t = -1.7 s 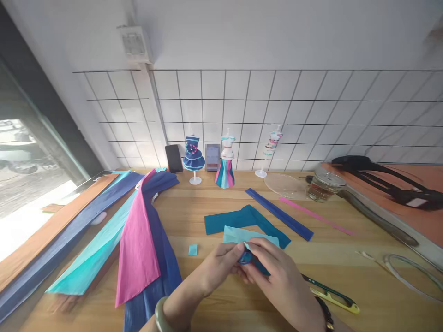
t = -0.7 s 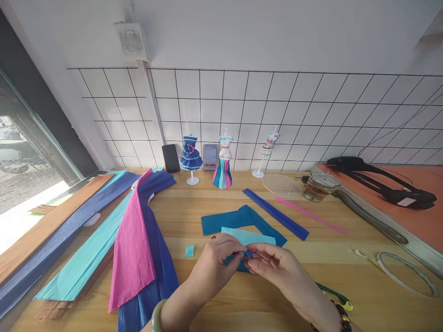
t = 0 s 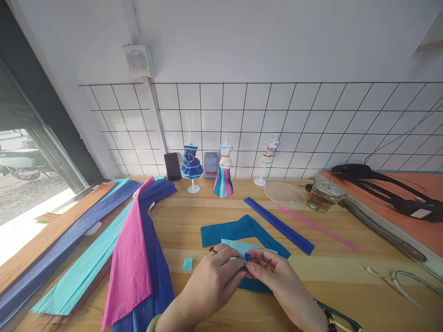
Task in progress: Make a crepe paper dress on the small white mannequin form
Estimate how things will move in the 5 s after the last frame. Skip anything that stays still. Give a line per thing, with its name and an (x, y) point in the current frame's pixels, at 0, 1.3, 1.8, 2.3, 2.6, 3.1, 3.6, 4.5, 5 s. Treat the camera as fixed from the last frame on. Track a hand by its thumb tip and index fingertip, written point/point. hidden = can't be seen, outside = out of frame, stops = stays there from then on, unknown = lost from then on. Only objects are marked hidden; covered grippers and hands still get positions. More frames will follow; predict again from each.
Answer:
crumpled wad of blue crepe paper scraps: (247, 259) (237, 279) (243, 271) (243, 269) (246, 265) (238, 261) (244, 273) (244, 279) (240, 272)
left hand: (241, 272)/(249, 274) (238, 270)/(246, 280) (241, 275)/(245, 264) (238, 270)/(250, 268) (240, 267)/(249, 261) (236, 263)/(238, 264) (248, 271)/(251, 276) (246, 291)/(244, 282) unknown
right hand: (247, 261)/(245, 260) (242, 274)/(238, 255) (245, 268)/(243, 270) (247, 268)/(245, 267) (250, 263)/(250, 265) (250, 273)/(239, 269) (250, 269)/(250, 273) (247, 173)/(246, 175) (229, 156)/(230, 153)

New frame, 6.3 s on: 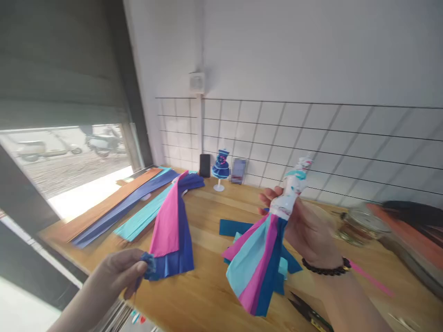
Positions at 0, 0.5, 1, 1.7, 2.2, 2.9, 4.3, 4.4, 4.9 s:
small white mannequin with pink, teal and blue paper skirt: (272, 232) (254, 228) (257, 229) (251, 257) (246, 246) (248, 245) (226, 229) (226, 229) (229, 227)
right hand: (293, 194)/(277, 191) (273, 198)/(262, 194) (274, 199)/(264, 196) (258, 209)/(247, 208) (255, 211)/(246, 209) (257, 208)/(247, 212) (248, 213)/(240, 211) (248, 214)/(239, 208) (250, 211)/(237, 209)

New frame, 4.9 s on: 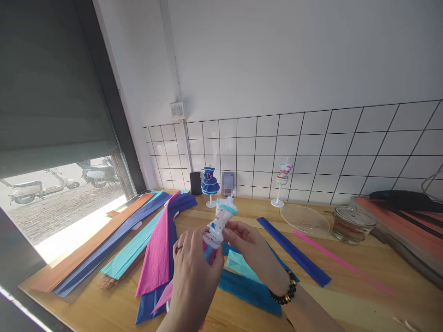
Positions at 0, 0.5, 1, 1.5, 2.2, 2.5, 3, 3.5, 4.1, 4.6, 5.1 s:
small white mannequin with pink, teal and blue paper skirt: (211, 247) (219, 260) (226, 262) (225, 265) (207, 264) (214, 268) (221, 274) (216, 273) (210, 266) (207, 269) (201, 271)
left hand: (215, 246)/(210, 232) (222, 250)/(214, 238) (228, 257)/(220, 243) (229, 257)/(221, 244) (195, 249)/(213, 242) (206, 254)/(221, 245) (212, 268)/(230, 259) (215, 268)/(225, 279) (204, 240)/(213, 227) (205, 234)/(212, 227) (197, 233)/(215, 226)
right hand: (223, 228)/(215, 227) (238, 219)/(235, 217) (243, 223)/(239, 223) (246, 219)/(241, 225) (232, 226)/(236, 234) (238, 226)/(232, 230) (238, 226)/(230, 227) (241, 217)/(237, 229) (226, 227)/(218, 248) (222, 237)/(218, 252) (233, 223)/(229, 230)

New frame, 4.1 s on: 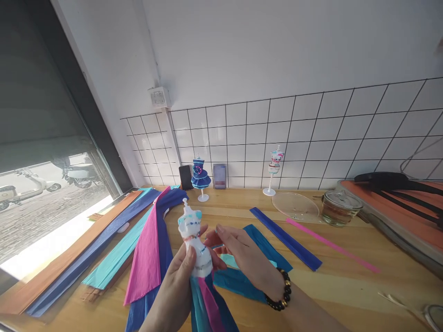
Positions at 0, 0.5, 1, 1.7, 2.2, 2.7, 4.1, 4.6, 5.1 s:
small white mannequin with pink, teal and blue paper skirt: (201, 272) (198, 275) (192, 276) (175, 267) (162, 261) (154, 254) (152, 249) (150, 250) (154, 257)
left hand: (193, 244)/(203, 227) (194, 237)/(202, 226) (185, 236)/(206, 224) unknown
right hand: (216, 228)/(208, 251) (212, 239)/(209, 256) (224, 222)/(221, 230) (223, 242)/(243, 250) (207, 260)/(218, 274) (198, 267)/(204, 296) (197, 254)/(208, 269) (191, 265)/(209, 280) (198, 281)/(190, 273)

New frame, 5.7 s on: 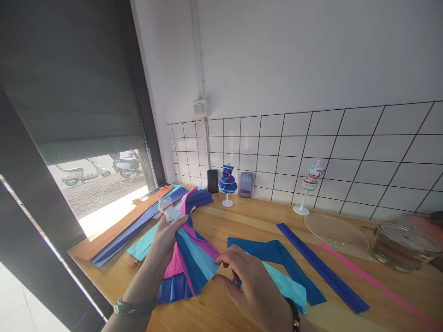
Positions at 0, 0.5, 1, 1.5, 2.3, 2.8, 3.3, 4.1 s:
small white mannequin with pink, teal and blue paper skirt: (188, 243) (187, 246) (186, 248) (185, 252) (186, 256) (188, 254) (189, 255) (190, 262)
left hand: (190, 215)/(182, 215) (191, 218)/(183, 216) (192, 220)/(184, 218) (188, 222)/(182, 221) (188, 225)/(187, 228) (187, 225)/(185, 228) (189, 226)/(188, 228) (193, 230)/(191, 233)
right hand: (221, 277)/(217, 267) (223, 271)/(217, 270) (223, 282)/(215, 277) (221, 279)/(212, 263) (219, 276)/(210, 270) (216, 275)/(211, 262) (222, 263)/(216, 253) (228, 269)/(214, 261)

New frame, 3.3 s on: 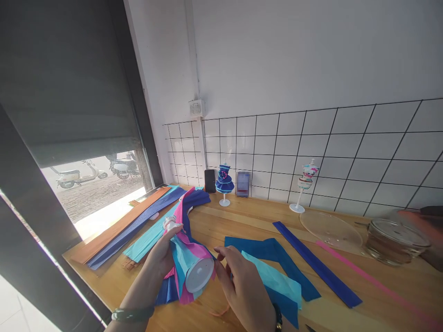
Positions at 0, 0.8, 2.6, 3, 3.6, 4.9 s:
small white mannequin with pink, teal and blue paper skirt: (185, 255) (185, 262) (183, 267) (182, 266) (187, 272) (190, 270)
right hand: (217, 262)/(211, 252) (222, 268)/(209, 260) (216, 276)/(205, 269) (212, 280)/(203, 268) (209, 281)/(202, 275) (215, 282)/(206, 276)

